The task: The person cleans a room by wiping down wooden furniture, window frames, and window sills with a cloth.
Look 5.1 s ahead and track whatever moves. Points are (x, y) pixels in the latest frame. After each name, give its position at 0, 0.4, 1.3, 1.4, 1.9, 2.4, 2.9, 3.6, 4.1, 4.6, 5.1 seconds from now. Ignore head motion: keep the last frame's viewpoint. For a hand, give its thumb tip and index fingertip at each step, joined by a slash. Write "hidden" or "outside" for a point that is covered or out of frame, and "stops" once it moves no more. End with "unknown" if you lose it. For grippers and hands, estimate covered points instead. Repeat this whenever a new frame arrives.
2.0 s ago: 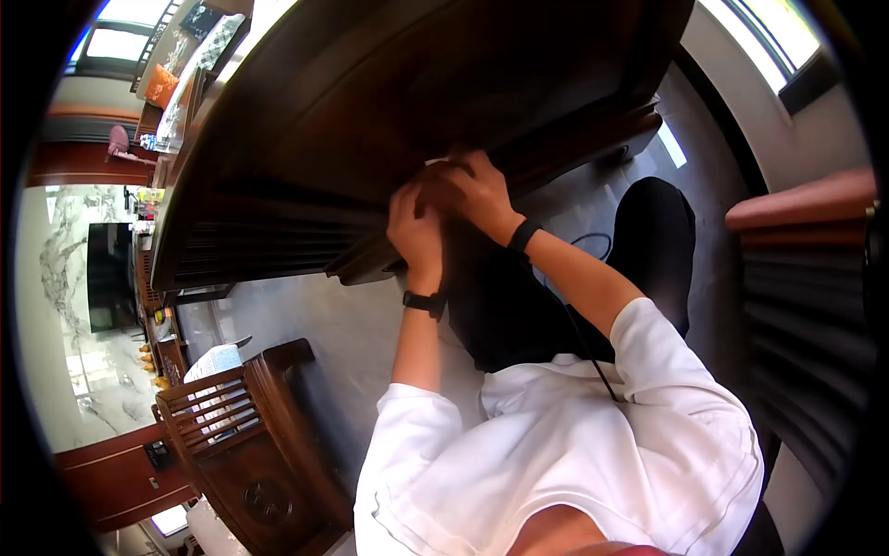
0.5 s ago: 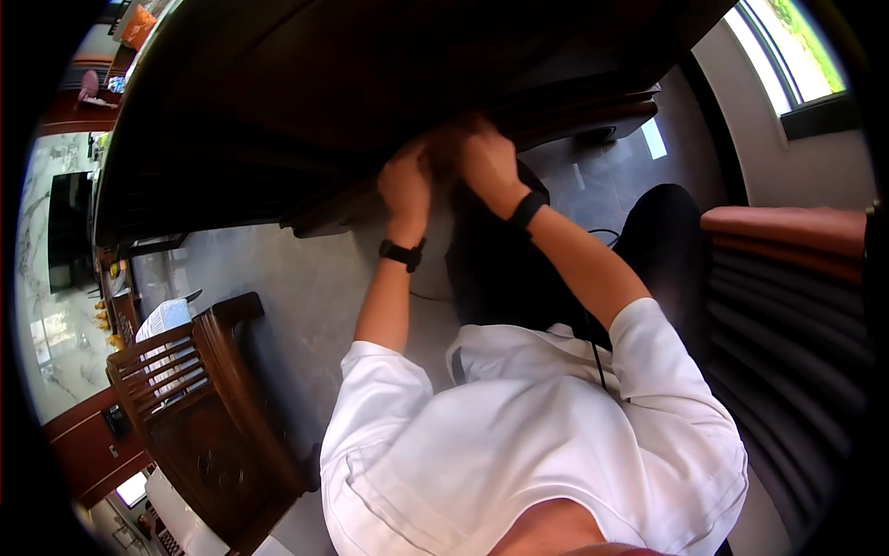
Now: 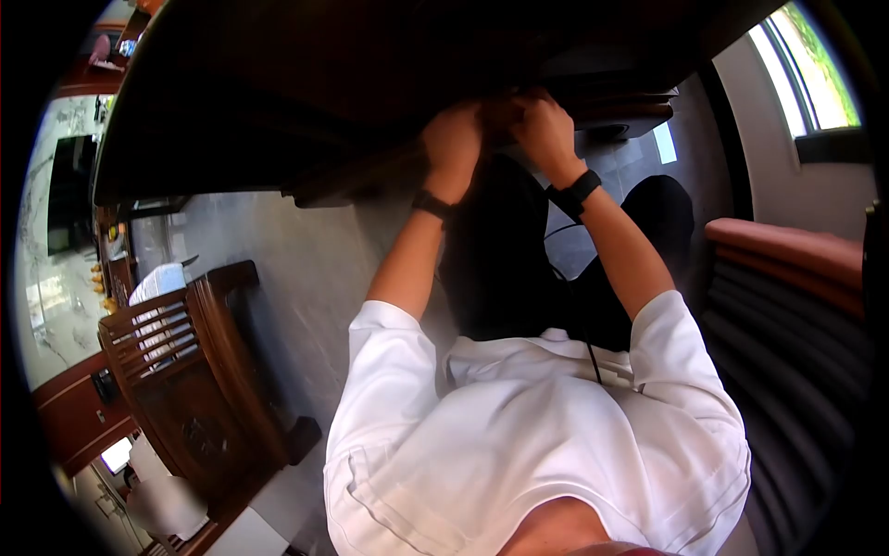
brown cloth: (500, 115) (496, 115) (496, 114) (493, 114) (308, 18) outside hidden hidden hidden hidden hidden
left hand: (475, 113)/(476, 100) (466, 113)/(476, 96) (469, 115)/(473, 101) (467, 118)/(471, 103) (282, 93)/outside (166, 11)/outside unknown
right hand: (513, 122)/(508, 99) (509, 121)/(504, 98) (508, 123)/(506, 99) (506, 124)/(501, 102) (351, 71)/outside unknown

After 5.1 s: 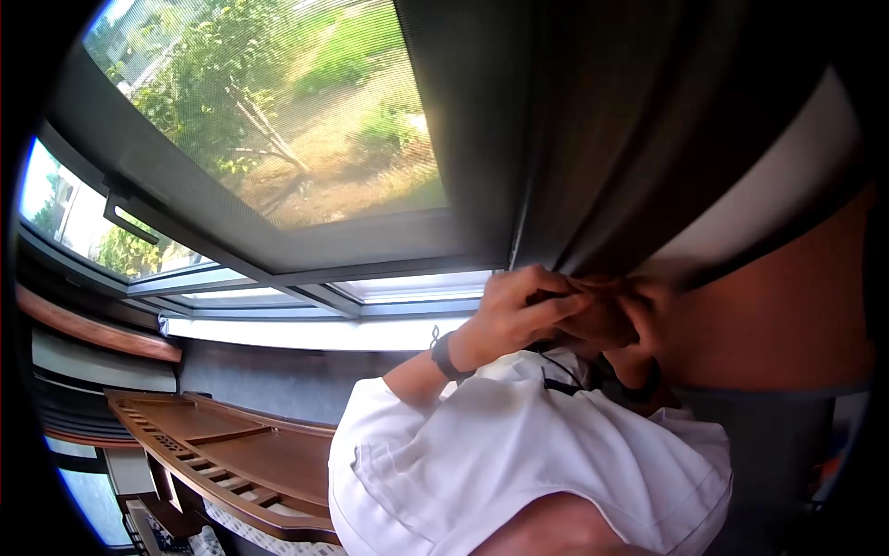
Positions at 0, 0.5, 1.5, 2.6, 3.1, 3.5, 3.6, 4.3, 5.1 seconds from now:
brown cloth: (599, 311) (377, 251) (337, 230) (261, 267) (199, 270) (225, 277) (224, 278) (217, 277) (213, 281)
left hand: (565, 323)/(582, 299) (358, 258)/(348, 234) (327, 239)/(315, 217) (252, 272)/(244, 256) (200, 277)/(197, 260) (224, 290)/(217, 269) (222, 287)/(214, 266) (215, 282)/(214, 268) (211, 287)/(211, 274)
right hand: (589, 309)/(614, 292) (391, 273)/(381, 237) (356, 239)/(341, 216) (274, 277)/(264, 255) (207, 297)/(190, 264) (236, 285)/(224, 267) (235, 284)/(223, 268) (225, 282)/(215, 266) (221, 285)/(209, 269)

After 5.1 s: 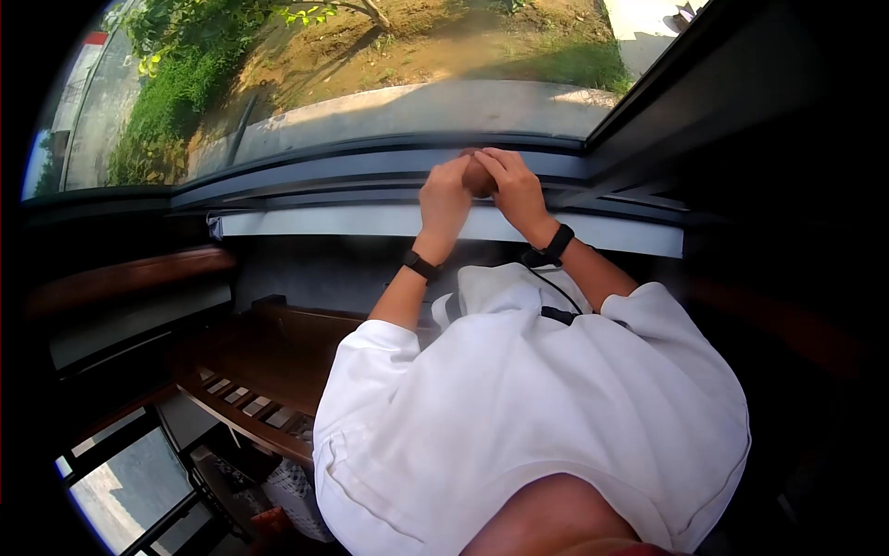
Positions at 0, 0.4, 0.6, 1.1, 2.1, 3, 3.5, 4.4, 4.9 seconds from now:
brown cloth: (476, 174) (544, 172) (528, 171) (358, 171) (414, 131) (500, 120) (385, 79) (477, 117) (429, 60)
left hand: (462, 184)/(469, 160) (527, 182)/(538, 157) (510, 180)/(521, 156) (351, 183)/(351, 160) (391, 142)/(393, 119) (468, 126)/(483, 101) (362, 92)/(348, 56) (448, 122)/(457, 94) (395, 79)/(386, 29)
right hand: (497, 182)/(479, 154) (554, 185)/(548, 154) (539, 185)/(532, 152) (373, 177)/(356, 155) (435, 141)/(423, 117) (502, 129)/(515, 108) (417, 92)/(391, 51) (488, 130)/(485, 101) (451, 76)/(440, 34)

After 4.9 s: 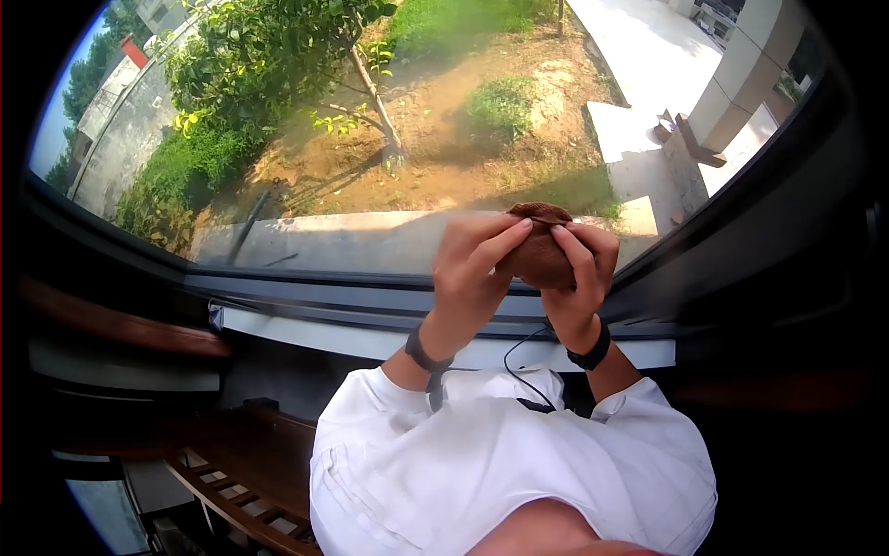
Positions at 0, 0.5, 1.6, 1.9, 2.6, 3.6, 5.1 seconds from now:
brown cloth: (540, 246) (400, 282) (373, 301) (320, 301) (337, 298) (173, 268) (200, 260)
left hand: (506, 254)/(528, 223) (379, 285)/(378, 266) (364, 305)/(364, 286) (314, 309)/(312, 291) (327, 300)/(327, 283) (177, 274)/(164, 261) (194, 261)/(181, 250)
right hand: (542, 254)/(553, 227) (410, 287)/(406, 269) (380, 311)/(374, 289) (333, 310)/(323, 288) (342, 305)/(338, 284) (185, 275)/(165, 260) (218, 261)/(207, 252)

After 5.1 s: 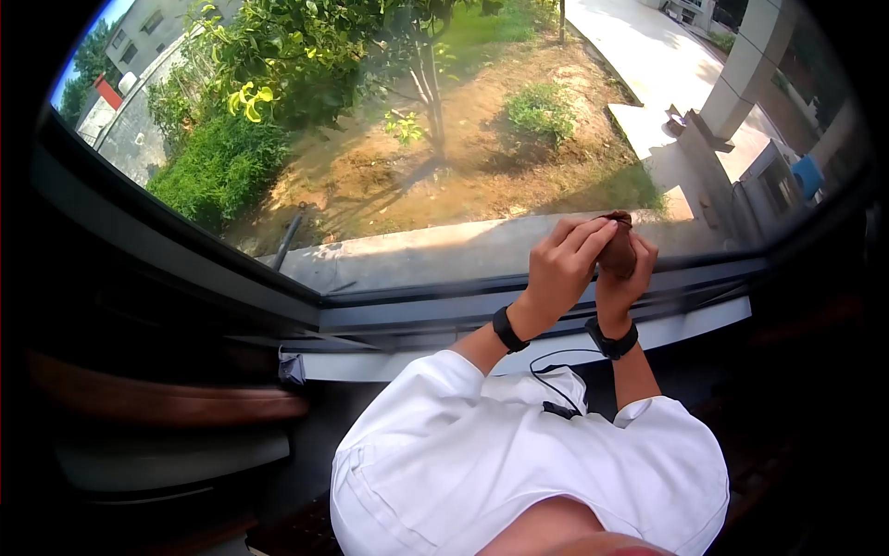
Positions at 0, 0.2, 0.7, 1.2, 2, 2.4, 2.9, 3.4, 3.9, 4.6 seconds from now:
brown cloth: (617, 245) (575, 268) (574, 210) (567, 222) (601, 233) (694, 218) (588, 284) (439, 313) (502, 306) (500, 307)
left hand: (592, 248)/(613, 224) (554, 275)/(565, 252) (539, 219)/(552, 185) (538, 232)/(547, 199) (578, 240)/(587, 212) (671, 224)/(693, 193) (570, 286)/(579, 266) (425, 319)/(423, 298) (489, 314)/(486, 292) (484, 311)/(482, 293)
right hand: (605, 248)/(626, 231) (572, 271)/(584, 255) (578, 216)/(585, 185) (566, 227)/(580, 197) (598, 236)/(610, 210) (678, 221)/(702, 199) (584, 291)/(591, 268) (453, 321)/(442, 296) (514, 316)/(507, 289) (509, 315)/(502, 288)

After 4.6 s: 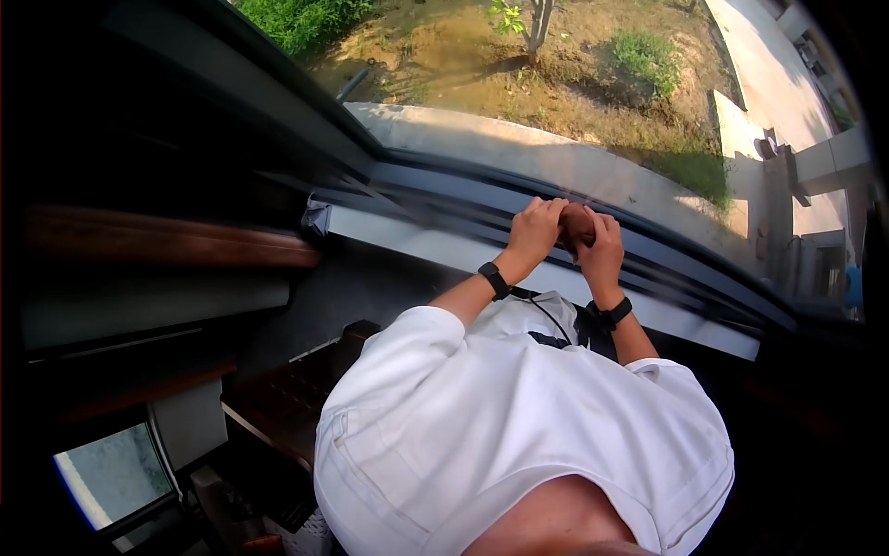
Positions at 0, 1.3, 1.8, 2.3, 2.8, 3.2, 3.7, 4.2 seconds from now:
brown cloth: (576, 227) (464, 193) (496, 152) (391, 136) (464, 117) (453, 162) (338, 54) (375, 128)
left hand: (558, 223)/(565, 204) (448, 195)/(451, 171) (469, 156)/(476, 130) (379, 143)/(370, 117) (437, 117)/(432, 86) (435, 162)/(434, 141) (333, 65)/(298, 35) (365, 132)/(356, 106)
right hand: (580, 238)/(586, 208) (473, 206)/(471, 174) (509, 160)/(516, 132) (414, 145)/(397, 116) (477, 129)/(482, 91) (465, 169)/(464, 145) (377, 61)/(330, 27) (398, 137)/(371, 106)

